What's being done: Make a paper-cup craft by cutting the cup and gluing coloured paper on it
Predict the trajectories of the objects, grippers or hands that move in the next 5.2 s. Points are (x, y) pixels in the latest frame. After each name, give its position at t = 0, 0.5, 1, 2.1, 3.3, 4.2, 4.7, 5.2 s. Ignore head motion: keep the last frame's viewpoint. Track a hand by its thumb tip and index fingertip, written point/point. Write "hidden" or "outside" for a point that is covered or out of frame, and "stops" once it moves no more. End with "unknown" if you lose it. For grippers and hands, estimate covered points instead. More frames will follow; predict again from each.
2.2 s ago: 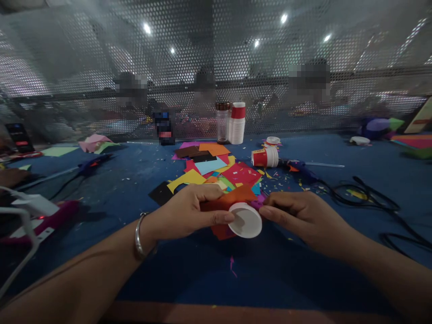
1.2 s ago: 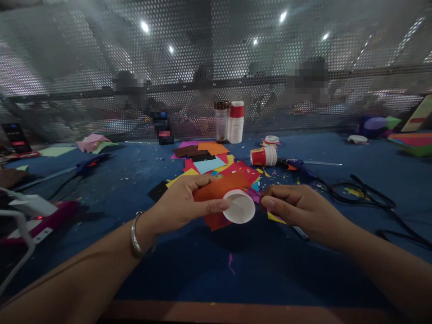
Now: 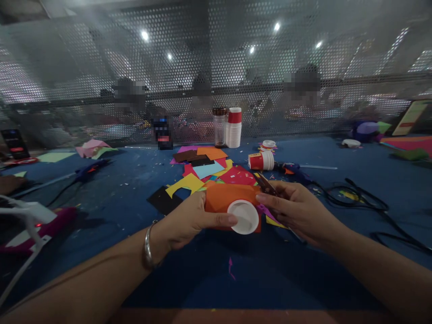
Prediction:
cut-down paper cup with purple tabs: (243, 217) (238, 209) (239, 211) (231, 196) (231, 199) (237, 207) (238, 207) (245, 214)
orange paper sheet: (229, 200) (229, 190) (228, 188) (220, 176) (227, 177) (229, 182) (229, 183) (231, 190)
dark scissors: (271, 192) (273, 195) (269, 196) (271, 210) (273, 208) (272, 210) (273, 212) (270, 209)
left hand: (243, 220)/(241, 203) (237, 199)/(236, 196) (237, 201)/(236, 196) (228, 187)/(230, 179) (229, 188)/(232, 187) (233, 196)/(232, 189) (236, 199)/(235, 192) (240, 208)/(240, 193)
right hand: (252, 199)/(257, 198) (252, 199)/(260, 203) (251, 201)/(264, 207) (257, 192)/(256, 217) (261, 191)/(260, 220) (260, 195)/(270, 219) (260, 198)/(268, 217) (258, 200)/(258, 215)

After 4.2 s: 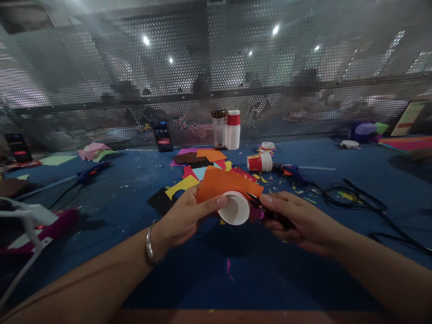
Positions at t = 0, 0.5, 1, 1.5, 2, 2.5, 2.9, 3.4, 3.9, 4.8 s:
cut-down paper cup with purple tabs: (234, 208) (236, 208) (242, 214) (242, 214) (240, 207) (241, 208) (238, 202) (240, 207) (242, 209) (239, 205)
orange paper sheet: (226, 184) (227, 184) (229, 191) (230, 189) (232, 181) (231, 182) (229, 178) (235, 180) (236, 182) (238, 179)
left hand: (230, 197)/(230, 190) (233, 199)/(233, 194) (237, 208)/(237, 194) (240, 220)/(236, 193) (235, 216)/(232, 196) (239, 221)/(235, 201) (234, 210)/(231, 194) (235, 208)/(233, 200) (237, 213)/(237, 203) (240, 216)/(232, 196)
right hand: (256, 196)/(267, 219) (257, 198)/(265, 217) (254, 201)/(255, 216) (257, 199)/(272, 220) (258, 197)/(275, 216) (257, 195)/(277, 216) (256, 191)/(270, 213) stops

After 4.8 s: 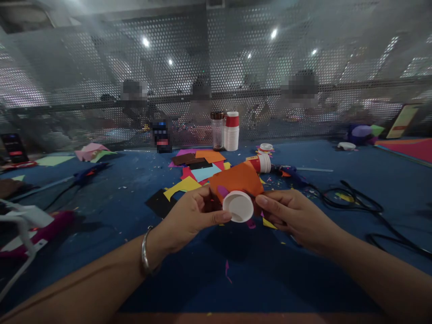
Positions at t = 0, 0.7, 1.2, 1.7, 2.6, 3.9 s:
cut-down paper cup with purple tabs: (238, 206) (237, 206) (236, 207) (236, 208) (236, 211) (233, 214)
orange paper sheet: (236, 180) (241, 182) (245, 183) (248, 183) (247, 189) (247, 190)
dark scissors: (268, 212) (269, 214) (271, 216) (270, 216) (267, 217) (258, 210)
left hand: (238, 217)/(231, 197) (234, 215)/(230, 204) (231, 210)/(227, 198) stops
right hand: (253, 197)/(268, 218) (254, 199)/(267, 221) (253, 199)/(262, 222) (252, 202)/(258, 223) (250, 204)/(251, 215) (249, 205)/(272, 225)

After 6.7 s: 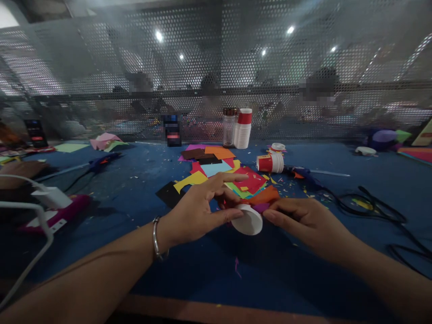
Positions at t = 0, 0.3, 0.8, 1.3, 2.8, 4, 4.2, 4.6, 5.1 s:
cut-down paper cup with purple tabs: (247, 220) (248, 215) (241, 216) (237, 216) (240, 202) (247, 216) (248, 217) (250, 222) (251, 223)
orange paper sheet: (264, 197) (266, 195) (257, 198) (255, 216) (240, 218) (264, 203) (261, 204) (258, 204) (256, 201)
dark scissors: hidden hidden (269, 206) (287, 209) (278, 211) (278, 217) stops
left hand: (245, 215)/(245, 204) (246, 224)/(244, 201) (242, 210)/(241, 195) (242, 208)/(242, 184) (239, 201)/(232, 168) (249, 216)/(244, 180) (250, 216)/(245, 180) (252, 222)/(246, 184) (253, 224)/(250, 186)
right hand: (263, 211)/(269, 230) (264, 209)/(270, 229) (264, 207)/(270, 224) (268, 203)/(274, 210) (268, 197)/(271, 218) (265, 206)/(262, 221) (266, 205)/(261, 223) (264, 208)/(278, 228) (265, 212)/(274, 228)

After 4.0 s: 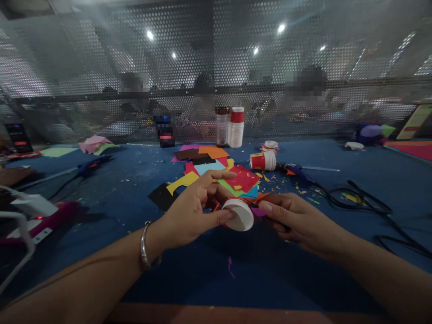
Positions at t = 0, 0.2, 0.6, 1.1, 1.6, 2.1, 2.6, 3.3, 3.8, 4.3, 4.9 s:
cut-down paper cup with purple tabs: (238, 215) (239, 216) (241, 221) (242, 221) (239, 221) (238, 223) (238, 222) (238, 220) (237, 218) (237, 221) (227, 203)
orange paper sheet: (255, 202) (252, 202) (249, 203) (247, 199) (231, 234) (225, 233) (225, 233) (224, 230) (226, 234) (224, 226) (216, 222)
left hand: (240, 215)/(236, 179) (241, 215)/(236, 179) (243, 221)/(237, 183) (244, 223)/(241, 184) (241, 221)/(236, 183) (243, 223)/(237, 184) (244, 226)/(237, 197) (246, 232)/(234, 219) (244, 227)/(238, 217) (244, 228)/(240, 221) (232, 207)/(228, 198)
right hand: (255, 204)/(253, 219) (256, 203)/(253, 221) (255, 207)/(269, 225) (255, 210)/(265, 226) (253, 208)/(263, 229) (252, 212)/(256, 232) (252, 210)/(255, 230) (252, 209)/(259, 229) (253, 204)/(275, 224) (250, 209)/(263, 229) (254, 199)/(265, 220)

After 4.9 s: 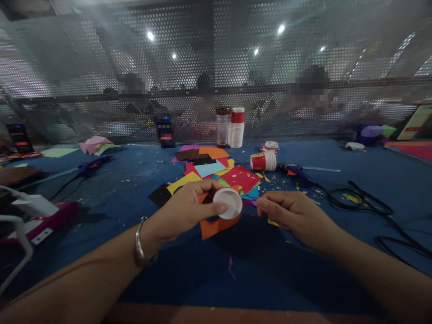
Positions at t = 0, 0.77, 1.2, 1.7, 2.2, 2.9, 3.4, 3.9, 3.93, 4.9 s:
cut-down paper cup with purple tabs: (227, 203) (204, 179) (192, 165) (209, 175) (226, 221) (222, 224) stops
orange paper sheet: (216, 222) (211, 200) (198, 193) (198, 193) (198, 193) (201, 200) (198, 185) (213, 202) (214, 203) (238, 230)
dark scissors: hidden (257, 217) (259, 218) (259, 220) (264, 217) (267, 217) (265, 216) (271, 212) (272, 212) (269, 204)
left hand: (232, 208)/(229, 199) (207, 169)/(209, 173) (196, 163)/(190, 162) (212, 176)/(203, 168) (226, 213)/(221, 204) (210, 202)/(203, 190) (206, 173)/(202, 166) (218, 184)/(211, 187) (219, 186)/(212, 189) (242, 208)/(239, 206)
right hand: (254, 200)/(265, 221) (246, 223)/(255, 225) (247, 224)/(251, 220) (255, 218)/(261, 225) (262, 215)/(269, 223) (264, 215)/(274, 224) (263, 215)/(273, 224) (263, 197)/(273, 209) (264, 196)/(273, 208) (265, 186)/(264, 208)

